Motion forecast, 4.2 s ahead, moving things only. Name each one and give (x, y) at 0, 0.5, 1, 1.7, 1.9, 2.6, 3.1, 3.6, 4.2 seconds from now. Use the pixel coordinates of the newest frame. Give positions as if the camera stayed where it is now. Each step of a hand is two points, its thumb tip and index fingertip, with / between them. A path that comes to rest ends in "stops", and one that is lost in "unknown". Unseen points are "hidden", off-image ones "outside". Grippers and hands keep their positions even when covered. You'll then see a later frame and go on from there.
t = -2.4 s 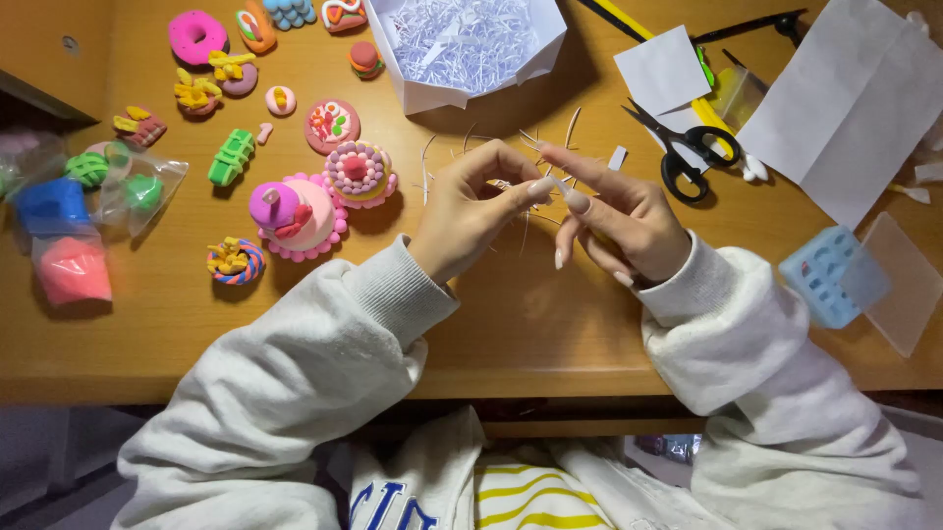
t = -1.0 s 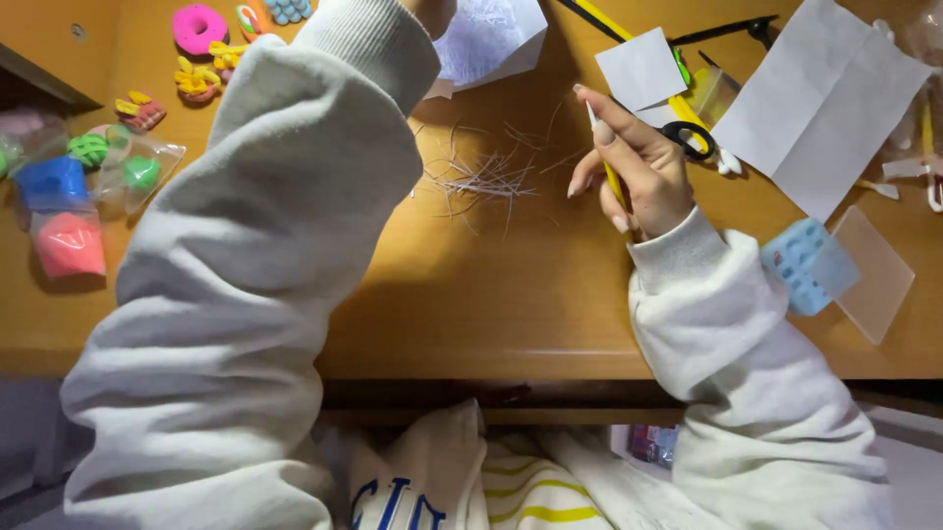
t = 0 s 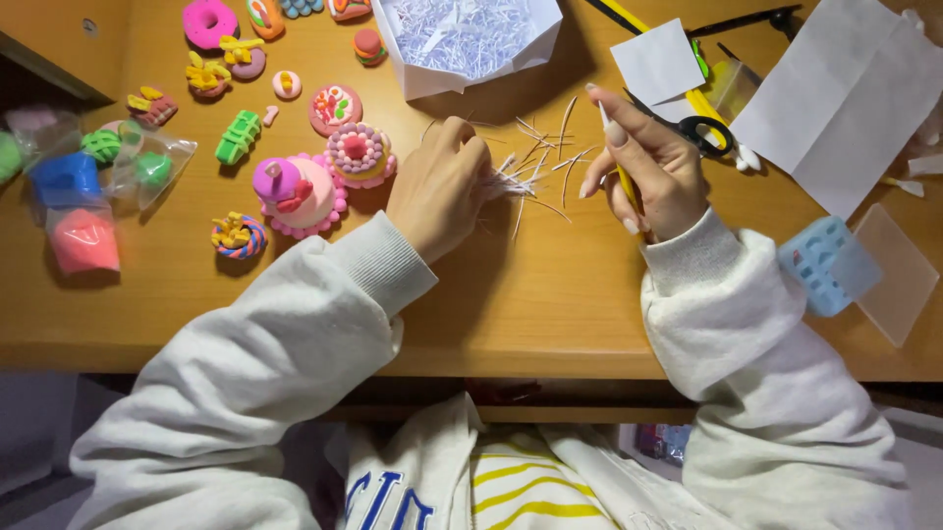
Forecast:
yellow craft tool with white tip: (622, 171) (611, 174) (614, 171) (600, 188) (582, 204) (599, 181) (621, 178) (626, 171) (617, 168)
loose pile of thin white paper strips: (519, 175) (525, 154) stops
thin white paper strip: hidden (526, 123) (537, 141) (538, 149) (544, 163) (545, 162) hidden hidden hidden
left hand: (483, 180)/(477, 170) (517, 128)/(498, 138) (525, 149)/(512, 147) (533, 153)/(527, 153) (537, 160)/(533, 156) (538, 167)/(532, 165) (555, 28)/(541, 29) (536, 144)/(521, 117) (520, 140)/(497, 140)
right hand: (611, 131)/(593, 92) (601, 139)/(583, 93) (610, 141)/(589, 98) (592, 158)/(571, 100) (563, 180)/(536, 137) (589, 147)/(572, 106) (606, 127)/(592, 95) (617, 130)/(599, 89) (608, 131)/(588, 88)

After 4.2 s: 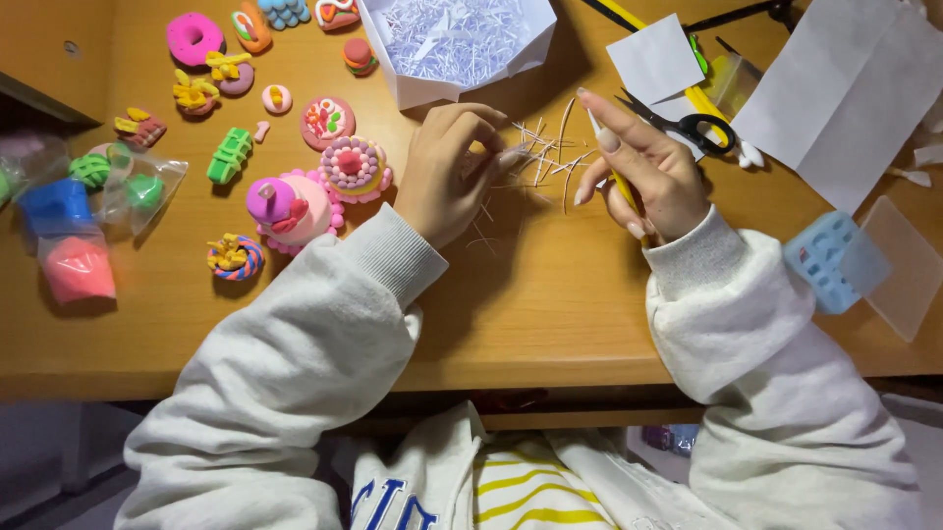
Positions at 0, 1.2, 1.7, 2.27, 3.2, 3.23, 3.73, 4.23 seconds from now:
yellow craft tool with white tip: (617, 175) (639, 165) (620, 184) (590, 201) (581, 214) (580, 213) (590, 207) (605, 189)
thin white paper strip: hidden (584, 112) (553, 145) (561, 155) (543, 167) (546, 166) (542, 163) (537, 173)
left hand: (517, 150)/(493, 151) (516, 170)/(494, 172) (524, 166)/(520, 160) (531, 173)/(524, 171) (529, 168)/(524, 167) (530, 169)/(525, 168) (528, 169)/(526, 167) (529, 174)/(518, 179)
right hand: (606, 139)/(585, 94) (633, 127)/(607, 88) (607, 151)/(580, 116) (580, 169)/(553, 131) (561, 188)/(532, 145) (562, 186)/(533, 146) (576, 171)/(550, 126) (593, 153)/(569, 107)

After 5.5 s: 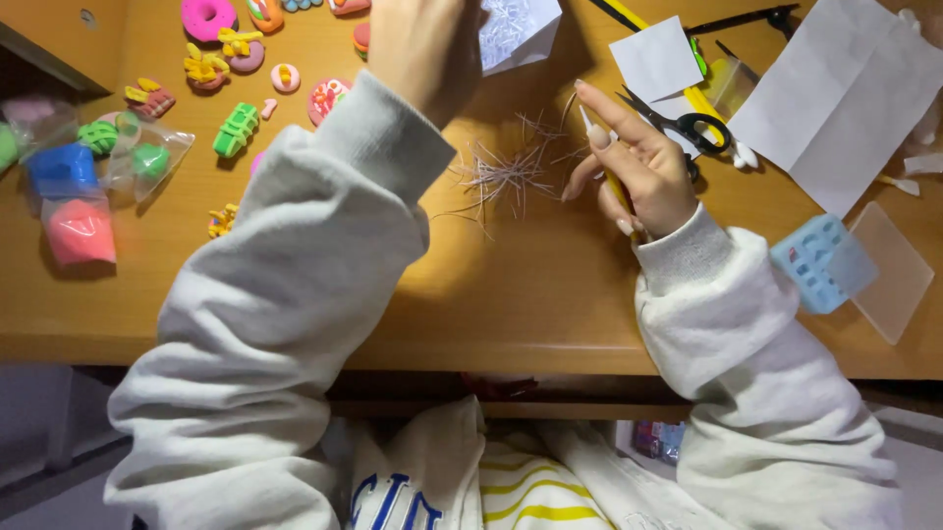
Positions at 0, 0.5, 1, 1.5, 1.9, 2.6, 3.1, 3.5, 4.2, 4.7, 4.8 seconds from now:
yellow craft tool with white tip: (610, 175) (614, 169) (606, 171) (604, 170) (614, 171) (580, 192) (584, 185) (578, 189) (612, 162) (624, 160) (623, 157)
left hand: (500, 47)/(484, 17) (513, 163)/(499, 150) (520, 137)/(502, 138) (527, 148)/(505, 145) (504, 118)/(520, 104) (531, 147)/(528, 145) (533, 154)/(528, 151) (525, 143)/(522, 143) (532, 45)/(508, 61) unknown
right hand: (596, 134)/(580, 86) (602, 128)/(586, 83) (591, 137)/(570, 95) (592, 140)/(567, 109) (602, 136)/(578, 102) (564, 163)/(539, 124) (573, 154)/(552, 114) (560, 164)/(538, 117) (602, 121)/(584, 85) (622, 125)/(601, 75) (622, 123)/(603, 74)

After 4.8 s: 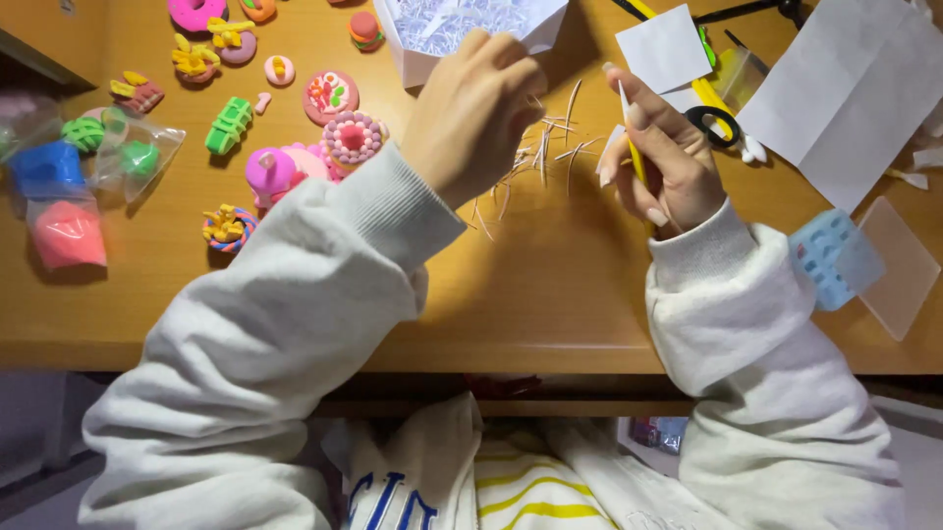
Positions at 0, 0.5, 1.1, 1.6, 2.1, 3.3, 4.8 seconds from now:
yellow craft tool with white tip: (635, 156) (628, 159) (596, 186) (601, 189) (603, 188) (619, 174) (596, 192)
thin white paper strip: hidden hidden hidden hidden (527, 88) (547, 137) (553, 136)
left hand: (532, 97)/(528, 97) (480, 121)/(451, 117) (523, 91)/(510, 88) (449, 140)/(463, 119) (493, 110)/(488, 106) (546, 138)/(536, 142) (549, 138)/(543, 134)
right hand: (636, 122)/(616, 69) (628, 122)/(604, 76) (575, 154)/(557, 102) (580, 156)/(559, 107) (583, 154)/(564, 103) (615, 141)/(586, 99) (583, 161)/(558, 121)

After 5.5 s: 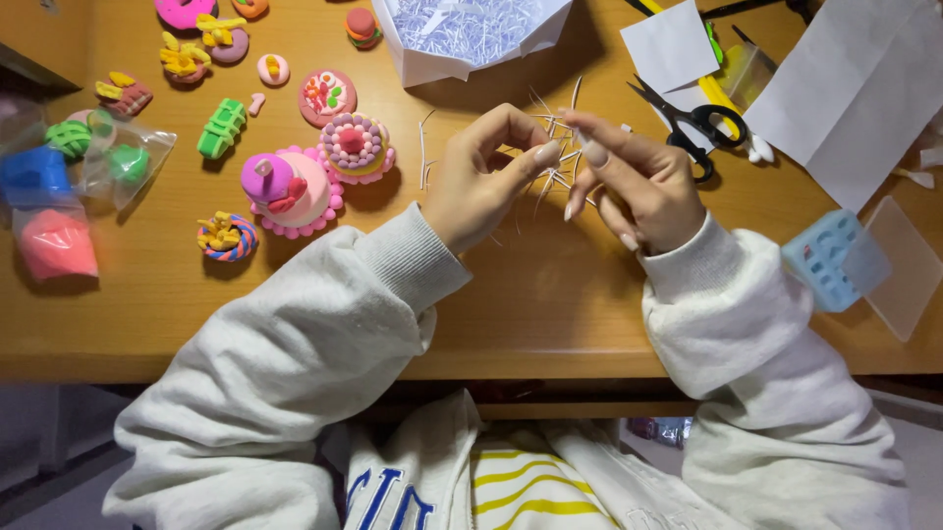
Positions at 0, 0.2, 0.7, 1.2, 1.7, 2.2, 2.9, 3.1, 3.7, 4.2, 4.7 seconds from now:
yellow craft tool with white tip: (610, 185) (638, 162) (641, 167) (636, 175) (629, 179) (611, 199) (626, 176) (623, 182) (630, 177) (622, 186) (639, 161)
thin white paper strip: hidden hidden hidden hidden hidden hidden hidden hidden hidden (552, 142) (556, 163)
right hand: (597, 152)/(569, 115) (632, 121)/(620, 67) (631, 124)/(616, 70) (628, 136)/(605, 85) (617, 138)/(592, 93) (596, 165)/(563, 119) (620, 140)/(593, 94) (611, 145)/(581, 95) (624, 140)/(597, 95) (610, 151)/(585, 98) (633, 127)/(621, 72)

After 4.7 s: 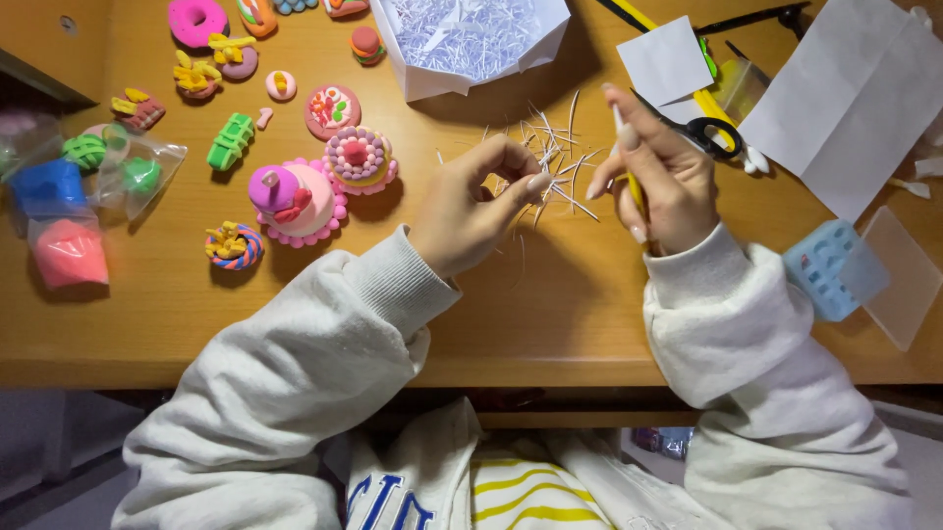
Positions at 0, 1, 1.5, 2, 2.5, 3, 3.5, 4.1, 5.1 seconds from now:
yellow craft tool with white tip: (632, 177) (610, 201) (615, 197) (612, 203) (610, 205) (612, 209) (617, 202) (603, 218) (611, 213)
thin white paper strip: (551, 178) (542, 108) hidden hidden hidden hidden hidden hidden hidden
left hand: (543, 172)/(541, 176) (529, 112)/(515, 121) unknown
right hand: (625, 143)/(613, 92) (592, 164)/(584, 100) (599, 160)/(588, 100) (598, 167)/(580, 112) (592, 171)/(574, 117) (596, 172)/(576, 119) (603, 165)/(585, 111) (587, 184)/(562, 129) (596, 179)/(575, 126)

